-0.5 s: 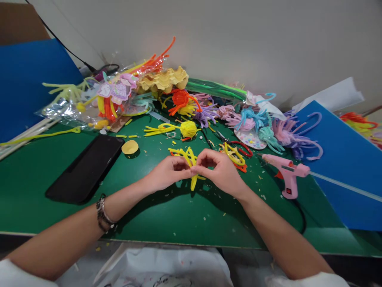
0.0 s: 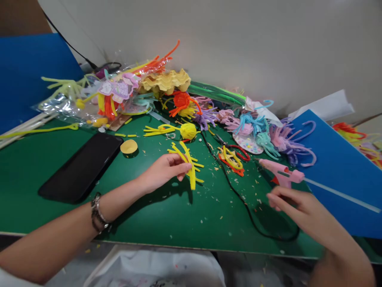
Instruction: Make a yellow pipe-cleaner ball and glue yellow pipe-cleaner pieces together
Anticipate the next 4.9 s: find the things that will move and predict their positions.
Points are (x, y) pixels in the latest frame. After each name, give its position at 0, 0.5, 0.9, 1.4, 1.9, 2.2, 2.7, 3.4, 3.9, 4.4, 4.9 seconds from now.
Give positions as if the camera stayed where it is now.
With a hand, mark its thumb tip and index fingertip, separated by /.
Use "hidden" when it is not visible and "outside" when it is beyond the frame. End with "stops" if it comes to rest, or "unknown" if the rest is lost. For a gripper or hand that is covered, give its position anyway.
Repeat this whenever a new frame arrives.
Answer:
pink hot glue gun: (282, 174) (280, 171) (299, 164) (243, 164) (238, 165) (239, 164) (237, 165) (238, 169) (274, 172) (285, 179) (287, 182)
yellow pipe-cleaner bundle: (189, 165) (186, 162) (181, 158) (179, 158) (179, 158) (179, 158) (178, 156) (177, 155) (177, 155) (172, 148) (166, 143)
left hand: (194, 167)/(191, 170) (193, 163)/(187, 165) (190, 157)/(185, 160) (189, 155)/(182, 160) (188, 155)/(182, 161) (188, 155)/(182, 161) (186, 153)/(181, 156) (185, 152)/(180, 155) (185, 151)/(179, 154) (181, 143)/(177, 147) (175, 137)/(173, 146)
right hand: (265, 197)/(271, 209) (270, 175)/(285, 178) (276, 169)/(284, 177) (229, 172)/(235, 177) (230, 175)/(237, 180) (232, 175)/(240, 182) (232, 177)/(240, 184) (234, 180)/(239, 187) (255, 177)/(261, 186) (272, 188)/(277, 192) (227, 196)/(223, 193)

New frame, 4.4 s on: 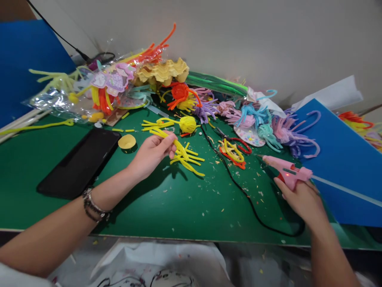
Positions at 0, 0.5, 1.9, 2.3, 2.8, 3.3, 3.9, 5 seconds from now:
yellow pipe-cleaner bundle: (171, 142) (164, 137) (180, 172) (185, 171) (183, 167) (184, 165) stops
short yellow pipe-cleaner piece: hidden hidden (199, 171) (191, 156) (190, 151) (213, 154) (198, 166) (193, 164)
left hand: (180, 136)/(176, 141) (173, 130)/(172, 140) (189, 170)/(183, 176) (193, 168)/(188, 176) (191, 162)/(186, 170) (195, 160)/(187, 169) (193, 160)/(187, 167) (196, 161)/(186, 167)
right hand: (275, 180)/(279, 184) (229, 189)/(224, 186) (198, 152)/(204, 158) (189, 144)/(196, 151) (189, 155)/(183, 152) (214, 144)/(211, 152) (198, 159)/(202, 163) (191, 159)/(196, 164)

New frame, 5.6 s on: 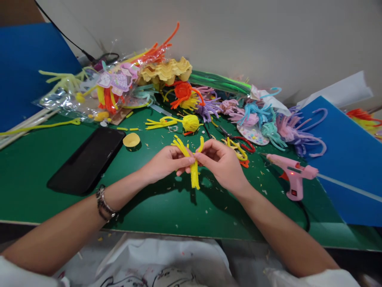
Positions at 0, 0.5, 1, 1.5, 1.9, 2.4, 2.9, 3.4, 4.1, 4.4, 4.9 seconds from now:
pink hot glue gun: (294, 171) (294, 171) (294, 171) (294, 171) (294, 171) (294, 171) (294, 171) (294, 171) (293, 169) (316, 164) (254, 162)
yellow pipe-cleaner bundle: (192, 163) (192, 165) (190, 160) (186, 153) (185, 154) (186, 154) (187, 155) (183, 151) (182, 150) (183, 151) (183, 153)
left hand: (199, 163)/(193, 166) (200, 168)/(194, 170) (197, 161)/(192, 164) (195, 153)/(189, 154) (196, 155)/(190, 155) (196, 155)/(190, 156) (198, 154)/(190, 156) (193, 149)/(188, 151) (190, 147)/(187, 150) (191, 148)/(188, 151) (192, 152)/(189, 156)
right hand: (194, 155)/(199, 156) (189, 156)/(197, 162) (198, 153)/(202, 157) (191, 179)/(204, 171) (192, 177)/(204, 176) (196, 174)/(205, 175) (197, 174)/(203, 173) (234, 180)/(253, 200) (282, 176)/(290, 173) (286, 169)/(293, 174) (239, 173)/(250, 184)

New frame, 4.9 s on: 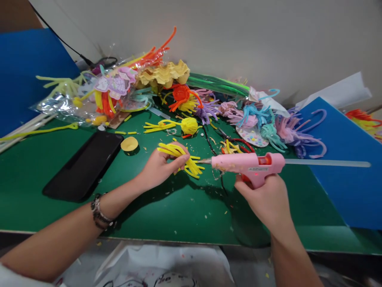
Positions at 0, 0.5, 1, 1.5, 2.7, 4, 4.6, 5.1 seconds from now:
pink hot glue gun: (253, 166) (247, 166) (247, 168) (249, 170) (288, 173) stops
yellow pipe-cleaner bundle: (181, 158) (181, 158) (179, 156) (178, 155) (174, 162) (182, 163) (185, 166) (188, 169)
short yellow pipe-cleaner piece: hidden hidden hidden hidden hidden (209, 155) (198, 168) (196, 169)
left hand: (190, 156)/(187, 161) (191, 156)/(188, 160) (189, 154)/(186, 158) (187, 152)/(184, 155) (184, 164)/(178, 164) (190, 166)/(185, 168) (193, 171)/(188, 172) (194, 171)/(187, 174)
right hand: (239, 178)/(249, 189) (239, 178)/(245, 185) (243, 182)/(251, 192) (246, 184)/(255, 193) (282, 199)/(286, 201) (206, 153)/(205, 152) (194, 166)/(194, 167) (192, 169)/(196, 171)

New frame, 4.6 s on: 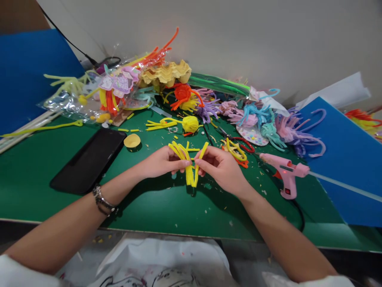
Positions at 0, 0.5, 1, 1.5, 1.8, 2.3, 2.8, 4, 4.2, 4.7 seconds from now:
yellow pipe-cleaner bundle: (186, 162) (188, 164) (191, 165) (193, 166) (193, 166) (194, 166) (193, 165) (189, 159) stops
left hand: (194, 166)/(189, 167) (195, 166)/(188, 169) (197, 165)/(189, 172) (201, 164)/(187, 175) (199, 164)/(188, 175) (200, 167)/(188, 174) (199, 169)/(191, 171) (198, 159)/(194, 161) stops
right hand: (194, 161)/(195, 162) (192, 163)/(196, 166) (193, 162)/(197, 165) (193, 161)/(196, 164) (193, 161)/(196, 163) (195, 159)/(203, 167) (195, 158)/(204, 167) (193, 189)/(202, 183) (194, 185)/(202, 183) (194, 183)/(205, 183)

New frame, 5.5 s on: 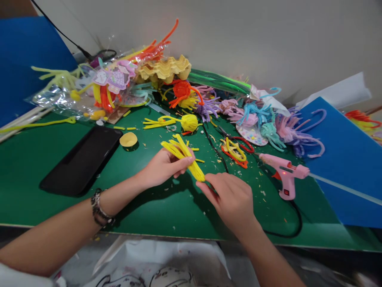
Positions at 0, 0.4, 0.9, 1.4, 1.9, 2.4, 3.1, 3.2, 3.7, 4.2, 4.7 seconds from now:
pink hot glue gun: (285, 170) (285, 170) (285, 170) (285, 170) (285, 170) (285, 170) (285, 170) (285, 170) (286, 169) (289, 176) (276, 170)
yellow pipe-cleaner bundle: (187, 159) (188, 161) (186, 162) (184, 160) (177, 146) (143, 133) (186, 166) (186, 165) (185, 161) stops
left hand: (197, 160)/(191, 163) (196, 160)/(191, 165) (196, 160)/(190, 167) (194, 158)/(190, 163) (179, 140)/(179, 146) (154, 115)/(149, 132) (195, 163)/(190, 171) (194, 160)/(192, 169) (196, 157)/(194, 162) (198, 161)/(192, 165) (199, 159)/(194, 163)
right hand: (198, 183)/(205, 188) (201, 184)/(205, 190) (203, 185)/(202, 187) (195, 194)/(203, 189) (233, 184)/(239, 199) (242, 185)/(246, 202) (270, 185)/(269, 196) (280, 185)/(278, 192) (276, 176)/(283, 180) (257, 175)/(275, 191) (252, 171)/(256, 163)

